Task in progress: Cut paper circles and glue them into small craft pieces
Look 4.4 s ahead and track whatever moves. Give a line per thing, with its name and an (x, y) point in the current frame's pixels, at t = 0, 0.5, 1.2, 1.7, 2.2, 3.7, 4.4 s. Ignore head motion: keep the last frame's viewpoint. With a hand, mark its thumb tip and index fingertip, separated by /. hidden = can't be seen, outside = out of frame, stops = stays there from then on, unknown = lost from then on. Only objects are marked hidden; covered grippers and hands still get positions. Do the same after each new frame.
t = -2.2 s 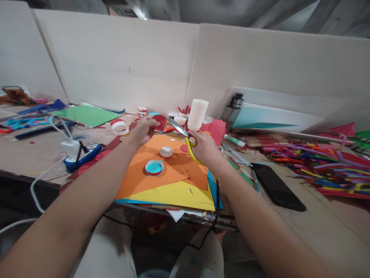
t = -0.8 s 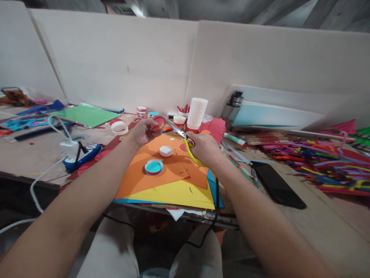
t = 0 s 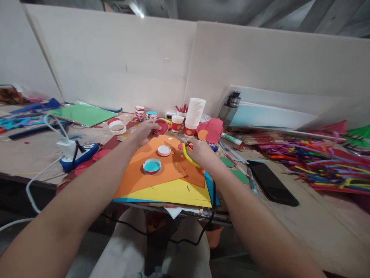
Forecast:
yellow-handled scissors: (183, 144) (180, 153) stops
red paper circle on cup ring: (161, 127) (168, 138) (170, 141) (162, 134) (160, 129) (173, 133) (173, 134)
white paper cup base: (164, 150) (164, 150) (164, 150) (164, 150) (163, 150) (177, 132) (174, 130)
left hand: (162, 129)/(163, 124) (168, 140)/(173, 135) (170, 143)/(175, 139) (164, 135)/(167, 129) (161, 131)/(163, 125) (174, 126)/(179, 125) (171, 126)/(175, 127)
right hand: (186, 149)/(185, 144) (181, 141)/(178, 134) (182, 139)/(182, 141) (172, 153)/(172, 147) (164, 148)/(168, 145) (174, 136)/(177, 125) (178, 130)/(178, 125)

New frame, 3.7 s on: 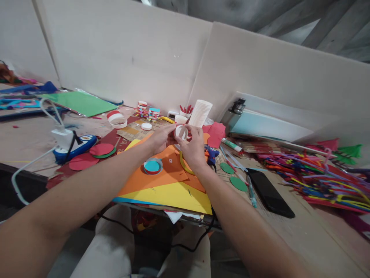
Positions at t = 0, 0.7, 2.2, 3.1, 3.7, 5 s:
red paper circle on cup ring: (178, 134) (177, 135) (182, 130) (186, 130) (182, 127) (181, 126)
left hand: (179, 126)/(185, 126) (176, 126)/(180, 127) (179, 135)/(180, 131) (184, 133)/(187, 130) (183, 135)/(188, 118) (181, 131)/(185, 118)
right hand: (178, 136)/(183, 126) (183, 131)/(183, 125) (181, 135)/(183, 131) (184, 132)/(183, 131) (183, 137)/(184, 118) (181, 134)/(185, 116)

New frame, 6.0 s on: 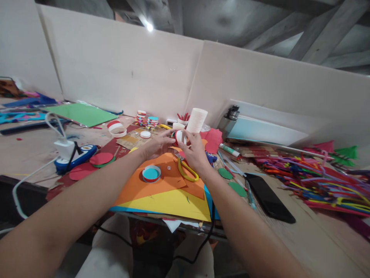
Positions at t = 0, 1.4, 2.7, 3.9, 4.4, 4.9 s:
yellow-handled scissors: (180, 160) (180, 160) (180, 160) (181, 159) (183, 157) (188, 144)
red paper circle on cup ring: (177, 137) (174, 140) (162, 133) (171, 130) (168, 124) (167, 125)
white paper cup base: (181, 137) (179, 140) (175, 149) (183, 166) stops
left hand: (177, 141)/(183, 131) (175, 136)/(181, 133) (164, 132)/(165, 127) (174, 136)/(175, 122) (169, 125)/(169, 118) (167, 126)/(166, 122)
right hand: (179, 141)/(179, 129) (178, 143)/(177, 134) (171, 149)/(173, 144) (184, 151)/(184, 149) (185, 165)/(188, 159) (188, 159)/(184, 143)

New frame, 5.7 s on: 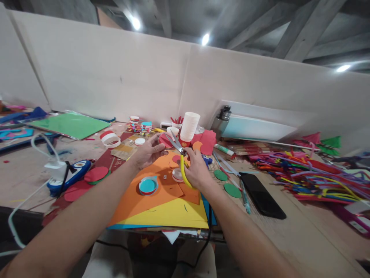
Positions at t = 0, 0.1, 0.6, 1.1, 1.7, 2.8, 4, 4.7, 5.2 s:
yellow-handled scissors: (182, 151) (183, 152) (182, 152) (183, 152) (183, 152) (184, 153) (183, 155) (183, 156) (190, 150)
red paper circle on cup ring: (166, 141) (166, 141) (166, 142) (167, 141) (166, 141) (166, 144) (164, 145) (162, 144) (165, 150)
left hand: (167, 144)/(167, 136) (168, 145)/(168, 136) (168, 146)/(168, 136) (168, 146)/(168, 136) (166, 145)/(168, 136) (163, 146)/(170, 144) (157, 140)/(166, 144) (156, 136)/(167, 141) (160, 139)/(173, 149)
right hand: (182, 162)/(181, 150) (183, 162)/(181, 149) (184, 163)/(182, 150) (184, 162)/(182, 149) (186, 162)/(184, 149) (188, 163)/(183, 150) (188, 163)/(183, 151) (188, 163)/(182, 152) (183, 155)/(182, 148)

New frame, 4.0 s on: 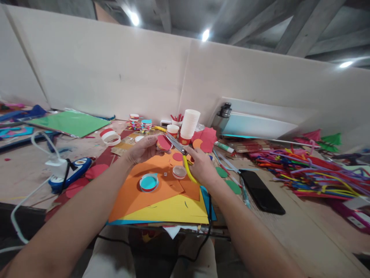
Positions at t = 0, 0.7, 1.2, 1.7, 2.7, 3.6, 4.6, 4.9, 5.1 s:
yellow-handled scissors: (184, 152) (184, 153) (191, 147) (178, 146) (190, 145) (183, 151) stops
red paper circle on cup ring: (164, 142) (162, 141) (165, 147) (170, 161) (169, 139) (167, 135) stops
left hand: (157, 137)/(166, 142) (156, 133)/(167, 138) (160, 136)/(173, 147) (172, 146)/(178, 164) (171, 143)/(171, 135) (169, 140)/(170, 132) stops
right hand: (188, 160)/(183, 148) (189, 160)/(182, 149) (184, 152)/(182, 145) (171, 156)/(174, 143) (182, 151)/(183, 147) (178, 157)/(177, 157) (177, 157)/(176, 154) (176, 157)/(176, 155) (177, 158)/(176, 151)

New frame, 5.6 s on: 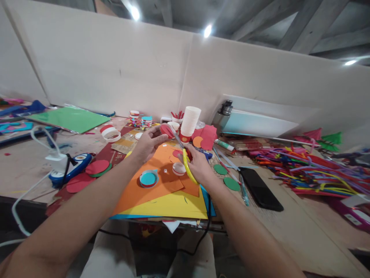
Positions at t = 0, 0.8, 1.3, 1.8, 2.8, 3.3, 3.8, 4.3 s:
left hand: (168, 136)/(168, 126) (170, 137)/(169, 127) (170, 136)/(170, 127) (166, 135)/(168, 127) (162, 133)/(168, 128) (162, 135)/(171, 133) (156, 128)/(166, 132) (155, 127)/(165, 133)
right hand: (178, 156)/(178, 146) (178, 155)/(178, 147) (178, 155)/(177, 148) (181, 154)/(180, 146) (186, 155)/(183, 147) (185, 155)/(183, 146) (189, 156)/(184, 145) (190, 156)/(184, 146)

